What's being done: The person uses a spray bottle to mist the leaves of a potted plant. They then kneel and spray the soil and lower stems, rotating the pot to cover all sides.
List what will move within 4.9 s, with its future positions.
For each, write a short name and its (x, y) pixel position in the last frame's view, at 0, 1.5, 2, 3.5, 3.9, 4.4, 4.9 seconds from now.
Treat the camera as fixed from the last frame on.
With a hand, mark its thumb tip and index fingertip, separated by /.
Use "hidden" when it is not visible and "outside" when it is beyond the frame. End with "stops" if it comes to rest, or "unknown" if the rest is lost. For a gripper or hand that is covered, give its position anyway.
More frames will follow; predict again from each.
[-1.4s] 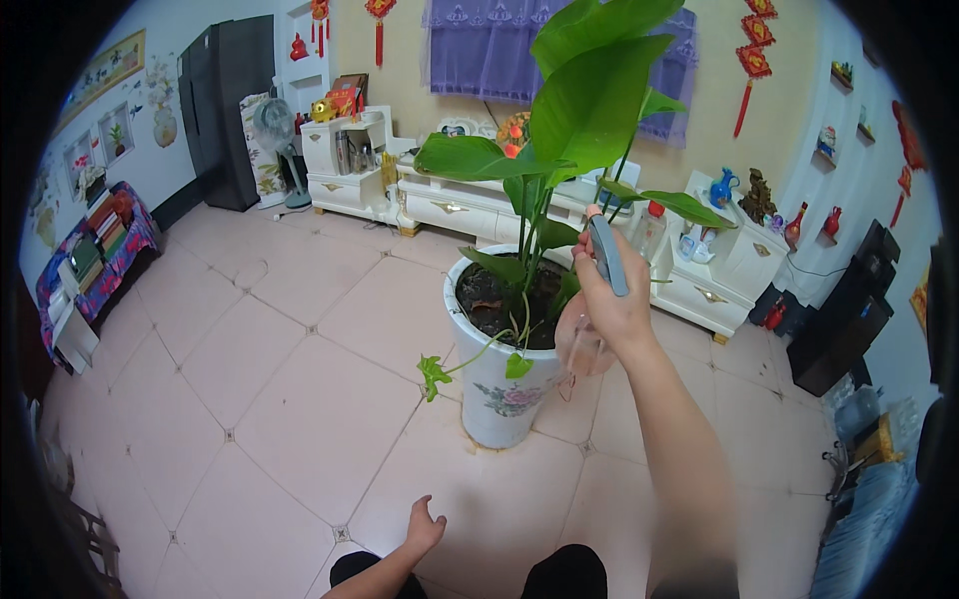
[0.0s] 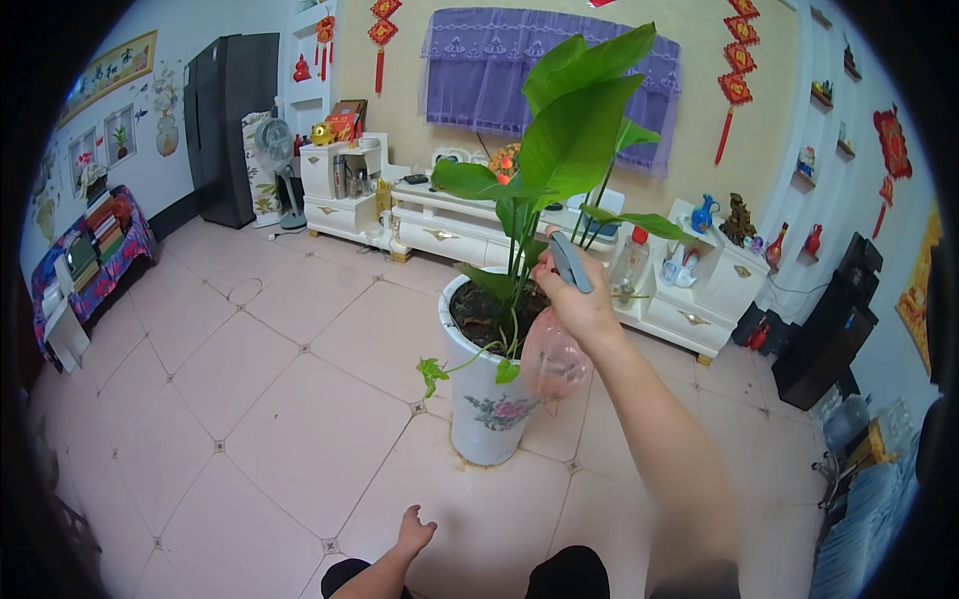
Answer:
pink spray bottle with grey trigger head: (559, 332) (564, 371) (561, 388) (575, 400) (578, 397) (563, 414) (558, 425)
left hand: (433, 524)/(415, 507) (448, 523)/(431, 505) (447, 523)/(431, 504) (453, 524)/(438, 505) stops
right hand: (541, 270)/(542, 263) (554, 322)/(554, 301) (544, 349)/(545, 317) (571, 359)/(570, 349) (573, 356)/(573, 340) (538, 374)/(535, 366) (534, 386)/(533, 383)

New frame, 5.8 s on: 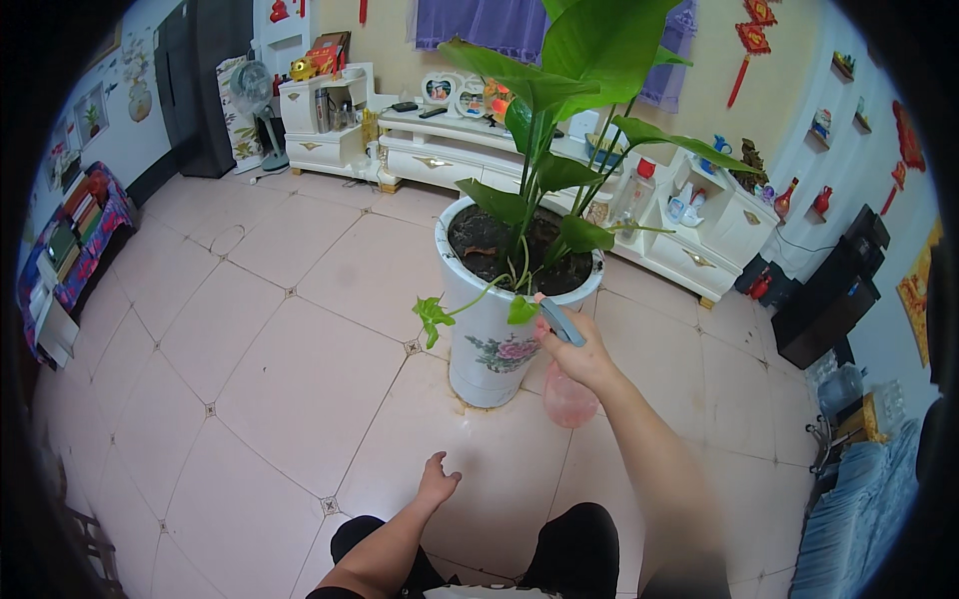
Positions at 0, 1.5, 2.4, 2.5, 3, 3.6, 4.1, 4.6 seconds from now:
pink spray bottle with grey trigger head: (569, 374) (579, 348) (591, 354) (590, 352) (577, 346) (563, 326) (594, 321) (602, 319)
left hand: (458, 474)/(442, 453) (467, 337)/(457, 313) (413, 311)/(415, 299) (406, 344)/(404, 329) (446, 489)/(445, 470) (289, 548)/(276, 532) (287, 558)/(274, 535) (221, 524)/(214, 507)
right hand: (543, 332)/(539, 324) (555, 298)/(552, 285) (562, 307)/(561, 301) (562, 307)/(561, 302) (551, 312)/(550, 303) (546, 275)/(550, 268) (571, 266)/(576, 263) (582, 257)/(587, 251)

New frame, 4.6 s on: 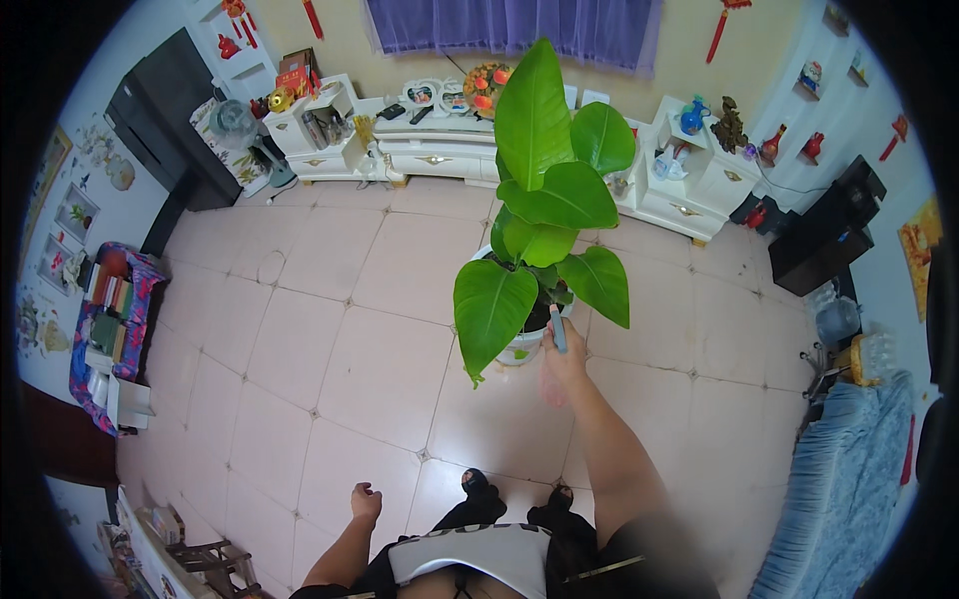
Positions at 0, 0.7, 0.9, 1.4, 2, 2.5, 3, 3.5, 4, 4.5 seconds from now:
pink spray bottle with grey trigger head: (557, 365) (559, 376) (554, 375) (560, 386) (547, 392) (554, 396) (551, 401) (550, 402) (550, 398) (552, 384)
right hand: (546, 331)/(550, 323) (545, 338)/(553, 330) (537, 341)/(545, 327) (549, 348)/(556, 336) (533, 361)/(538, 348) (538, 365)/(543, 356) (536, 370)/(541, 362) (535, 371)/(540, 360) (537, 362)/(542, 353) (541, 348)/(546, 339)

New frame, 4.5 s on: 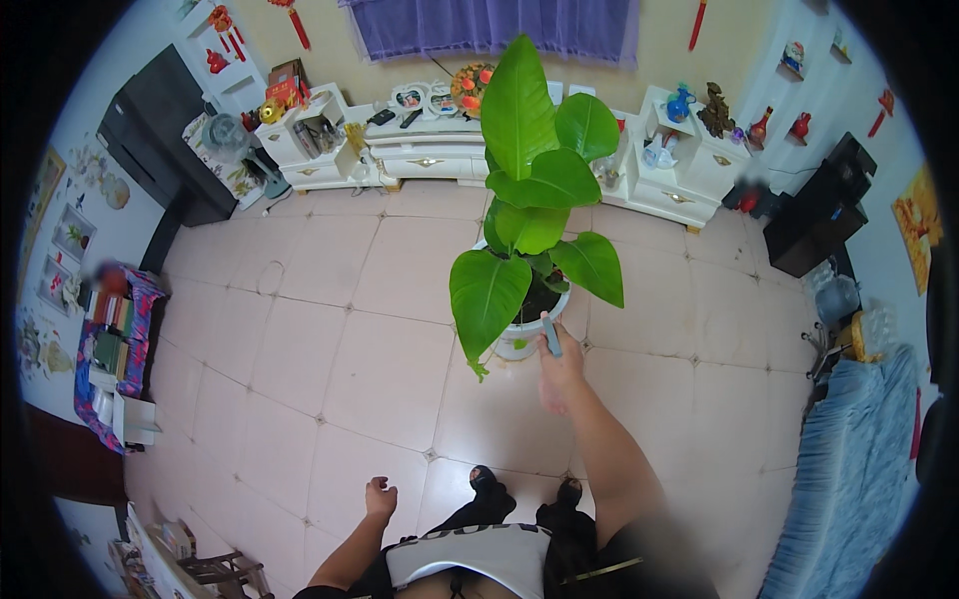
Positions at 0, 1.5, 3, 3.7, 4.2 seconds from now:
pink spray bottle with grey trigger head: (553, 371) (615, 335) (579, 370) (512, 416) (500, 423)
left hand: (393, 488)/(385, 480) (442, 487)/(430, 484) (571, 408)/(530, 350) (523, 384)/(498, 349) (513, 391)/(495, 360)
right hand: (540, 337)/(544, 327) (587, 287)/(590, 283) (550, 347)/(554, 322) (598, 385)/(602, 352) (602, 384)/(601, 367)

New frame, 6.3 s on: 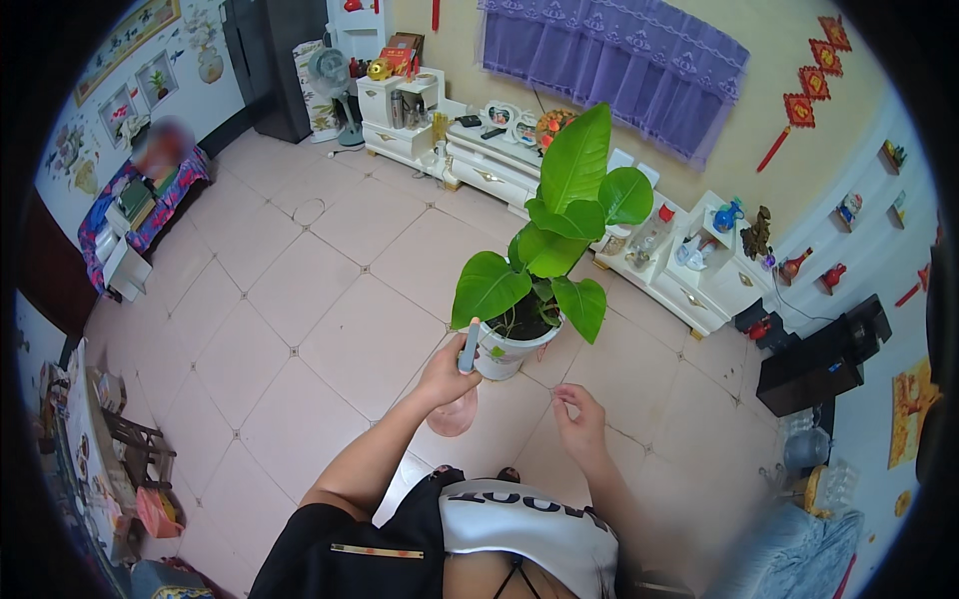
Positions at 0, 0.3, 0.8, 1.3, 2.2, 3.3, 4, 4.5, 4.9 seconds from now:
pink spray bottle with grey trigger head: (456, 392) (474, 388) (502, 377) (492, 377) (448, 400) (474, 396) (481, 396) (502, 382) (520, 358)
left hand: (477, 376)/(473, 348) (495, 370)/(493, 340) (528, 360)/(528, 326) (517, 362)/(514, 329) (469, 381)/(464, 354) (496, 380)/(495, 351) (504, 377)/(502, 352) (528, 363)/(525, 330) (549, 339)/(547, 306)

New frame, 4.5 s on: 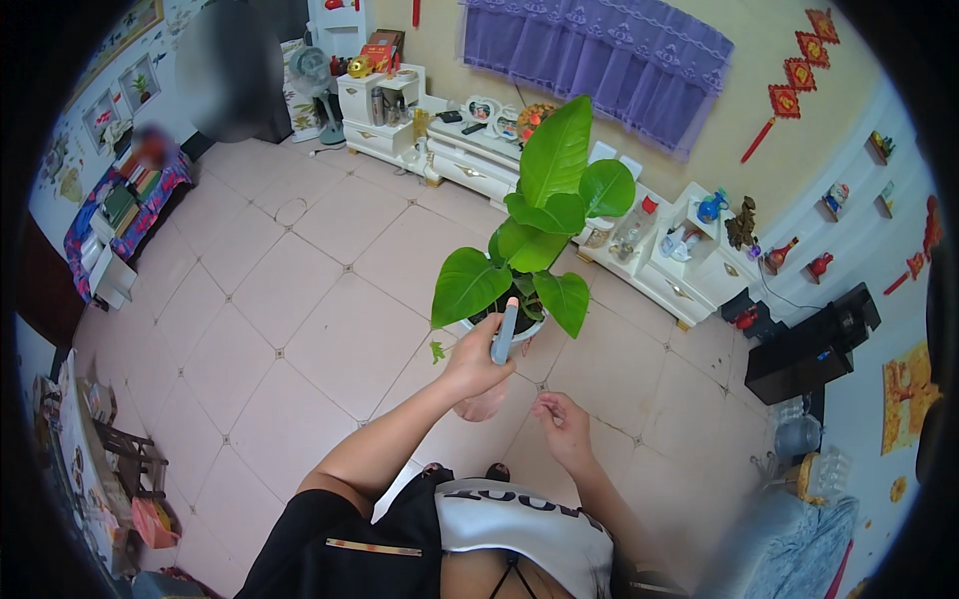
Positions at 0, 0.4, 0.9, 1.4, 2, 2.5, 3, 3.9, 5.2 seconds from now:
pink spray bottle with grey trigger head: (484, 379) (502, 354) (497, 360) (468, 386) (436, 404) (475, 391) (495, 369) (490, 399) (496, 378)
left hand: (510, 359)/(506, 326) (531, 335)/(527, 301) (528, 338)/(523, 310) (495, 368)/(492, 335) (456, 382)/(451, 356) (498, 371)/(496, 342) (519, 346)/(514, 319) (516, 382)/(516, 351) (519, 358)/(516, 332)

